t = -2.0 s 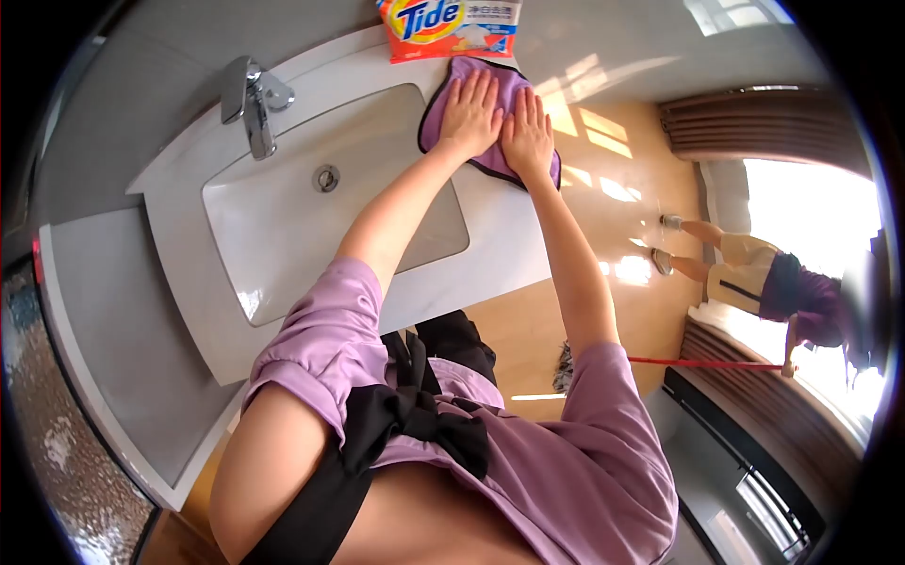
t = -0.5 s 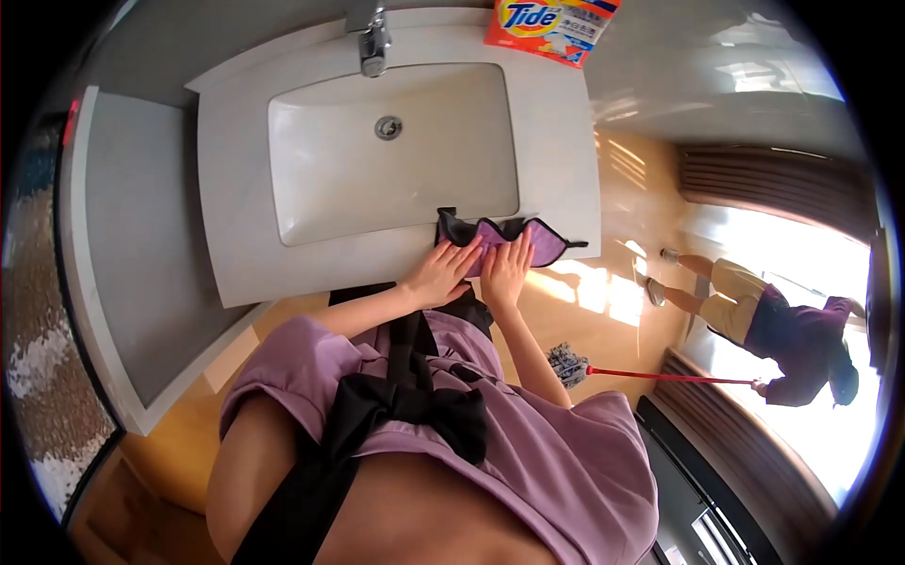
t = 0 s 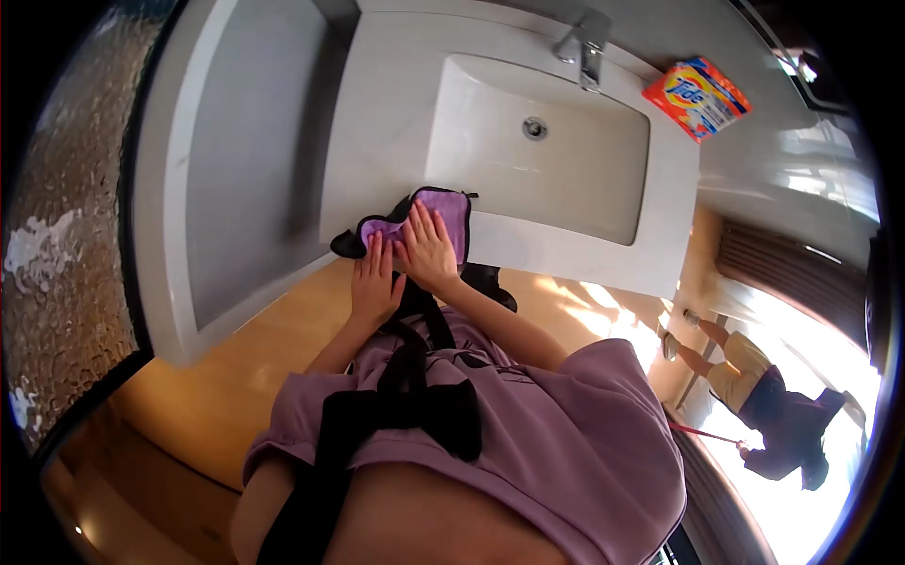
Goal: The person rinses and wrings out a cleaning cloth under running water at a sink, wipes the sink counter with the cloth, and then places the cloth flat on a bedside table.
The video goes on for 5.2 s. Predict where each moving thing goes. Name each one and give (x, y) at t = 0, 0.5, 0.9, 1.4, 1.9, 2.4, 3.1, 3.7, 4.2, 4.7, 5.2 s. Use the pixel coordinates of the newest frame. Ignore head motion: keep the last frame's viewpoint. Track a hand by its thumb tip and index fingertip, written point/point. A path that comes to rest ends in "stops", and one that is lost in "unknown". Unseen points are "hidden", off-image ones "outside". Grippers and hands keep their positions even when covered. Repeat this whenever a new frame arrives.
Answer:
purple cleaning cloth with black trim: (413, 232) (383, 127) (398, 49) (379, 142) (371, 228) (418, 452) (308, 520) (266, 536) (251, 547) (262, 561) outside
left hand: (403, 274)/(389, 239) (372, 147)/(367, 116) (385, 66)/(380, 40) (366, 168)/(360, 139) (367, 225)/(372, 205) (451, 458)/(442, 443) (308, 528)/(313, 517) (259, 540)/(267, 537) (253, 553)/(255, 547) (264, 564)/(266, 559) outside
right hand: (401, 241)/(411, 215) (375, 117)/(389, 94) (387, 42)/(399, 23) (370, 142)/(381, 120) (369, 251)/(374, 238) (446, 468)/(430, 459) (299, 529)/(300, 522) (256, 534)/(261, 532) (240, 543)/(243, 541) (254, 560)/(255, 558) (250, 563)/(249, 560)

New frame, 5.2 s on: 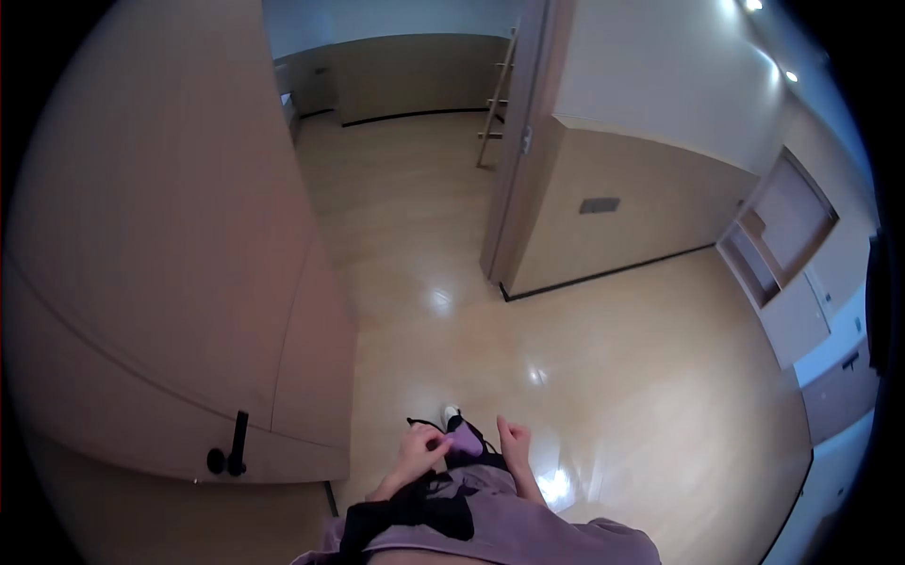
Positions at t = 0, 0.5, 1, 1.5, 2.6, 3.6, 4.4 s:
purple cleaning cloth with black trim: (460, 439) (401, 229) (403, 140) (391, 122) (295, 110) (202, 136) (156, 163)
left hand: (449, 440)/(443, 441) (407, 247)/(397, 245) (406, 141)/(403, 139) (386, 120)/(385, 119) (288, 109)/(284, 112) (193, 134)/(192, 137) (149, 170)/(148, 171)
right hand: (500, 416)/(506, 439) (437, 227)/(446, 246) (441, 158)/(446, 165) (393, 125)/(383, 119) (300, 108)/(299, 105) (211, 136)/(211, 135) (160, 157)/(162, 157)

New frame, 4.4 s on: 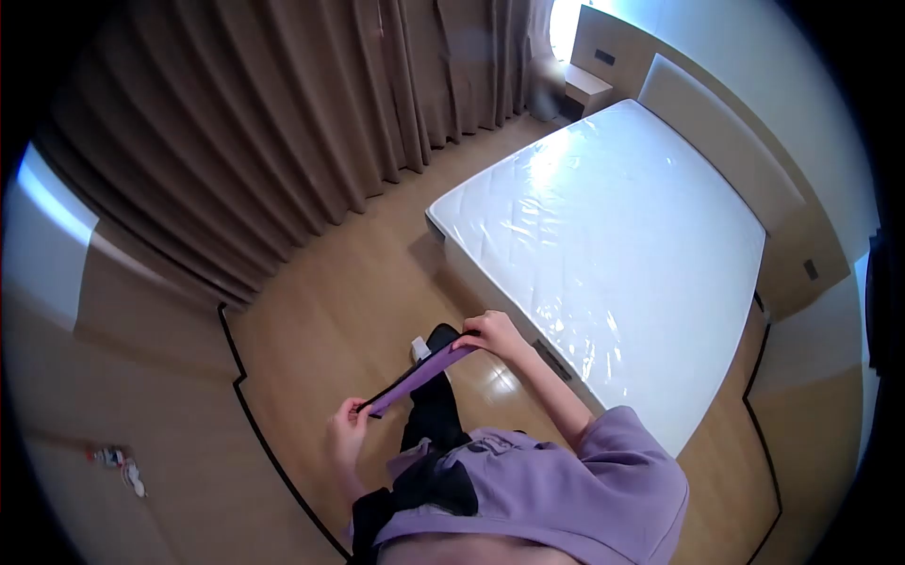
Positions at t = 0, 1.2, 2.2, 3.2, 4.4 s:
purple cleaning cloth with black trim: (420, 374) (417, 85) (535, 57) (579, 35) (590, 51)
left hand: (367, 404)/(362, 401) (388, 82)/(386, 82) (524, 41)/(524, 41) (566, 28)/(564, 28) (583, 48)/(581, 49)
right hand: (457, 346)/(471, 335) (437, 91)/(448, 95) (553, 74)/(555, 75) (592, 43)/(592, 43) (606, 57)/(605, 57)

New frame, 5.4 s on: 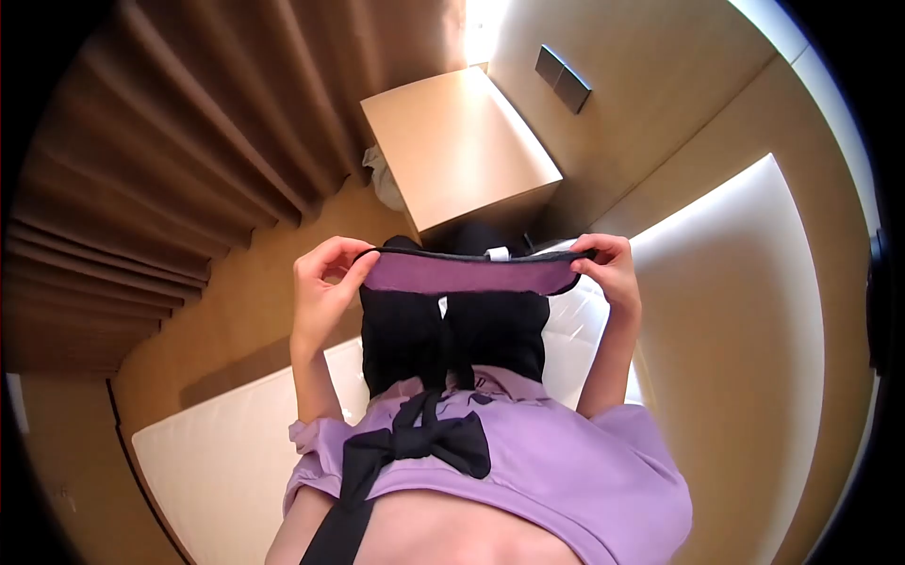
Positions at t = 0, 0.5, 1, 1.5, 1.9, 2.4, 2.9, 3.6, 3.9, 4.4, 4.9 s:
purple cleaning cloth with black trim: (471, 271) (458, 143) (457, 141) (455, 147) (459, 179) (462, 179) (483, 194) (469, 186) (490, 211) (484, 167) (477, 202)
left hand: (375, 253)/(372, 251) (418, 135)/(391, 107) (453, 136)/(449, 108) (447, 137)/(445, 121) (449, 172)/(445, 151) (453, 170)/(449, 150) (471, 187)/(464, 166) (459, 176)/(453, 156) (481, 210)/(472, 187) unknown
right hand: (568, 264)/(569, 252) (499, 141)/(518, 113) (468, 131)/(479, 112) (468, 137)/(475, 119) (472, 169)/(476, 147) (472, 164)/(478, 144) (493, 183)/(496, 161) (478, 171)/(482, 150) unknown

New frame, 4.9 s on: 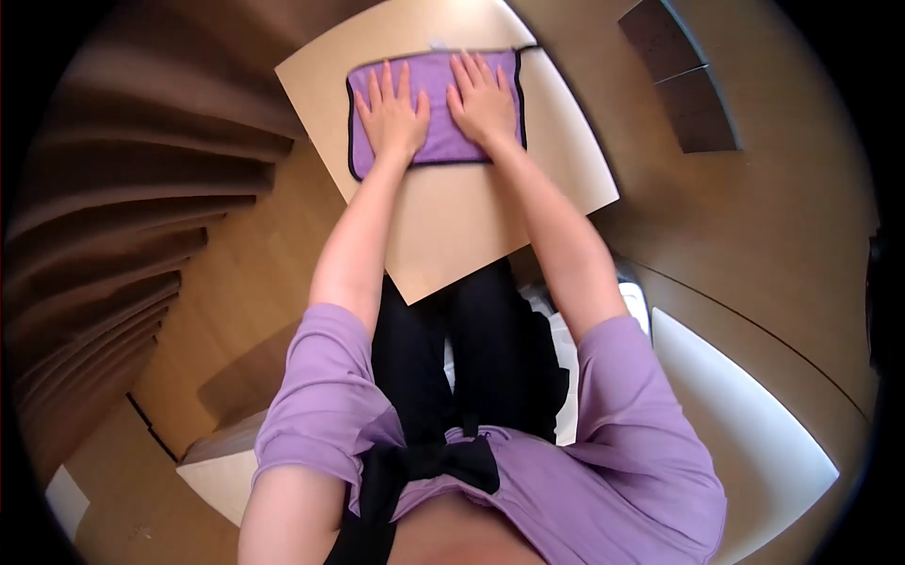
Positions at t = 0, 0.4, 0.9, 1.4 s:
purple cleaning cloth with black trim: (437, 110) (418, 149) (419, 116) (422, 103)
left hand: (423, 95)/(402, 64) (405, 147)/(380, 108) (406, 99)/(384, 62) (412, 90)/(390, 56)
right hand: (450, 87)/(456, 56) (437, 131)/(443, 91) (436, 90)/(441, 51) (440, 86)/(450, 50)

